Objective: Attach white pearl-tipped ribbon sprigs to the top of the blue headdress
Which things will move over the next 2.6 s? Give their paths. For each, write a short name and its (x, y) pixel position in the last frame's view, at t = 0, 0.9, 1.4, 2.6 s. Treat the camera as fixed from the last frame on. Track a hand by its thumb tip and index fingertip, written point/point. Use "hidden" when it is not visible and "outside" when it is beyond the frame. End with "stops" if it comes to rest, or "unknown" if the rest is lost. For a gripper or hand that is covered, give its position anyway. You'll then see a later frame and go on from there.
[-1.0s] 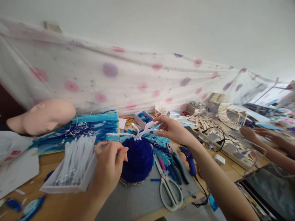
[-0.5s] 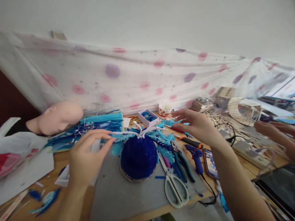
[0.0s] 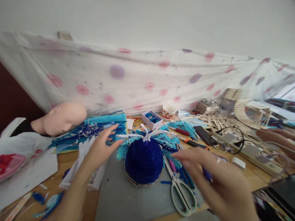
blue headdress with white pearl-tipped sprigs: (144, 158) (141, 155) (147, 149) (145, 157)
left hand: (120, 137)/(119, 128) (147, 130)/(149, 132) (147, 130)/(147, 127) (138, 190)/(134, 170)
right hand: (183, 156)/(175, 155) (144, 149)/(139, 147) (149, 155)/(143, 154) (146, 178)/(143, 201)

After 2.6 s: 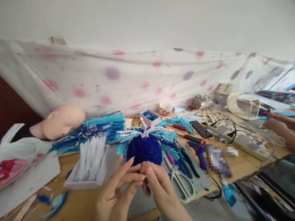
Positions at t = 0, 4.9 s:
right hand: (145, 166)/(144, 188) (227, 152)/(221, 153)

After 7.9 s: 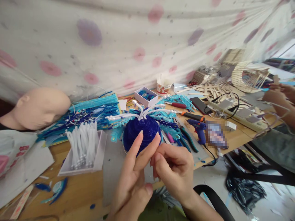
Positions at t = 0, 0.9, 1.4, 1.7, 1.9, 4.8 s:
left hand: (151, 180)/(142, 135) (126, 158)/(120, 132) (111, 123)/(98, 109) (81, 124)/(90, 121) (110, 158)/(107, 156) unknown
right hand: (153, 155)/(156, 172) (187, 141)/(185, 140) (190, 127)/(194, 117) (159, 148)/(159, 140) (158, 149)/(160, 145) (163, 139)/(151, 134)

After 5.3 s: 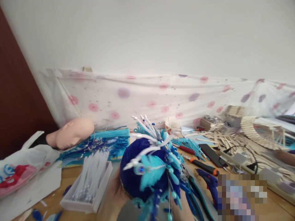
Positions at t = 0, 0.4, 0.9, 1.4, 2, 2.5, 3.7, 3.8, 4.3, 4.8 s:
blue headdress with white pearl-tipped sprigs: (139, 171) (135, 169) (137, 175) (137, 176) (142, 173) (141, 172) (146, 171) (147, 176) (148, 177) (150, 180)

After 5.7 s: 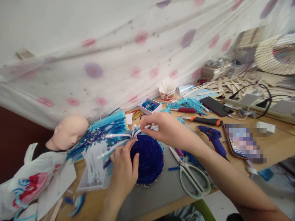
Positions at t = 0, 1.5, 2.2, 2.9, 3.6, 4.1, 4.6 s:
blue headdress with white pearl-tipped sprigs: (145, 157) (139, 166) (142, 166) (138, 168) (137, 163) stops
scissors with pale green handles: (190, 175) (190, 175) (190, 175) (190, 175) (190, 175) (185, 180) (187, 165)
right hand: (143, 129)/(140, 132) (127, 120)/(128, 119) (125, 119)/(124, 113) (120, 126)/(119, 116) (121, 122)/(114, 123) (175, 188)/(173, 180) (184, 181)/(178, 173)

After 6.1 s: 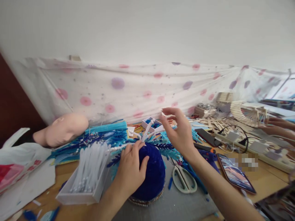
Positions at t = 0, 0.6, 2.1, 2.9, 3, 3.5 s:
blue headdress with white pearl-tipped sprigs: (147, 169) (147, 170) (142, 164) stops
left hand: (144, 155)/(144, 143) (143, 154)/(141, 141) (138, 185)/(139, 174) (129, 204)/(138, 176) (129, 207)/(138, 178) (123, 208)/(137, 182)
right hand: (160, 119)/(160, 115) (153, 153)/(149, 145) (135, 171)/(130, 179) (148, 178)/(145, 183) (150, 179)/(147, 186) (159, 171)/(157, 183)

